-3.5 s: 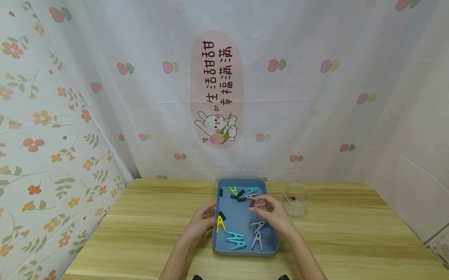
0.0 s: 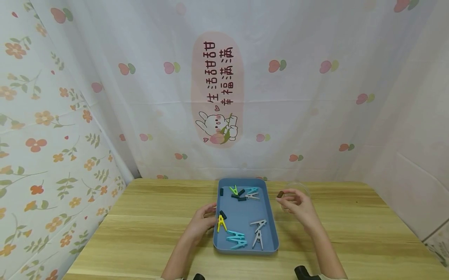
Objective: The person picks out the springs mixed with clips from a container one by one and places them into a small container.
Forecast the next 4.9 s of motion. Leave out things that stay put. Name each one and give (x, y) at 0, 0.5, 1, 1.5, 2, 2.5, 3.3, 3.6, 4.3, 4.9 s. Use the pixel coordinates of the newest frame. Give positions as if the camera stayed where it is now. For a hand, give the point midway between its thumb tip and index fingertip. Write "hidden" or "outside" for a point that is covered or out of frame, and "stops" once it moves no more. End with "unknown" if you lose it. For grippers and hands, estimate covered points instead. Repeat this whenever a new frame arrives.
brown coil spring: (280, 194) (284, 194) (288, 194) (291, 193) (294, 193) (298, 193) (300, 195) stops
right hand: (283, 196) (287, 196) (291, 196) (294, 196) (298, 196) (301, 196) stops

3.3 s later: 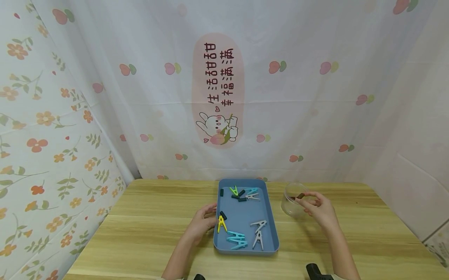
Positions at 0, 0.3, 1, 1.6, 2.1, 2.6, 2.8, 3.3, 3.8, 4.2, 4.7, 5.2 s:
brown coil spring: (300, 196) (301, 197) (302, 197) (302, 196) (285, 209) stops
right hand: (303, 198) (303, 199) (304, 199) (304, 199) (305, 196) (306, 195) (306, 195) (304, 195) (301, 194) (297, 194) (295, 195) (291, 194)

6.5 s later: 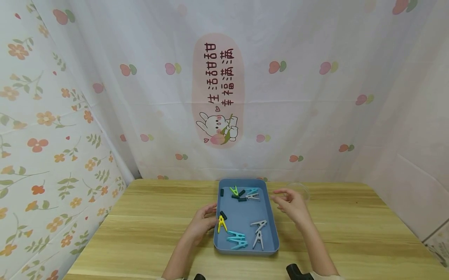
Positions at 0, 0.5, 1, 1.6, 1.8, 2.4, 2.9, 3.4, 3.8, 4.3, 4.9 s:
right hand: (275, 196) (268, 195) (263, 195) (255, 196) (253, 197) (250, 198) (248, 199) (247, 198) (247, 199) stops

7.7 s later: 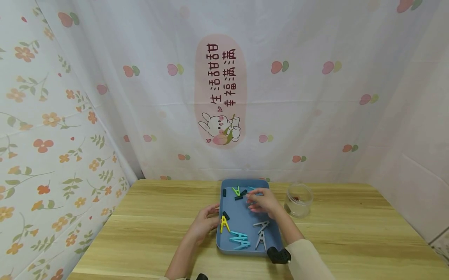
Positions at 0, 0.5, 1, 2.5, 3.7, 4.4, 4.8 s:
dark green coil spring: (248, 195) (248, 195) (250, 195) (260, 194) (271, 193) (276, 193) (276, 193)
right hand: (250, 197) (250, 198) (252, 198) (264, 197) (276, 197) (281, 198) (282, 197)

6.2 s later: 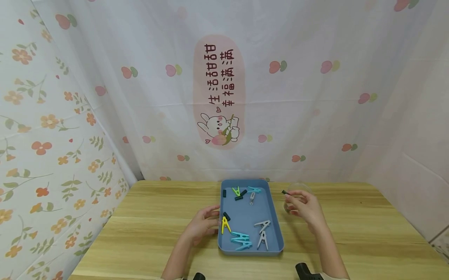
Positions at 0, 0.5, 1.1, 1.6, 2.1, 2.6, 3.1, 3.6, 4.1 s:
dark green coil spring: (284, 192) (288, 192) (293, 193) (296, 194) (298, 194) (300, 199) (300, 202) (300, 202) (297, 214)
right hand: (289, 197) (292, 197) (299, 197) (301, 198) (303, 199) stops

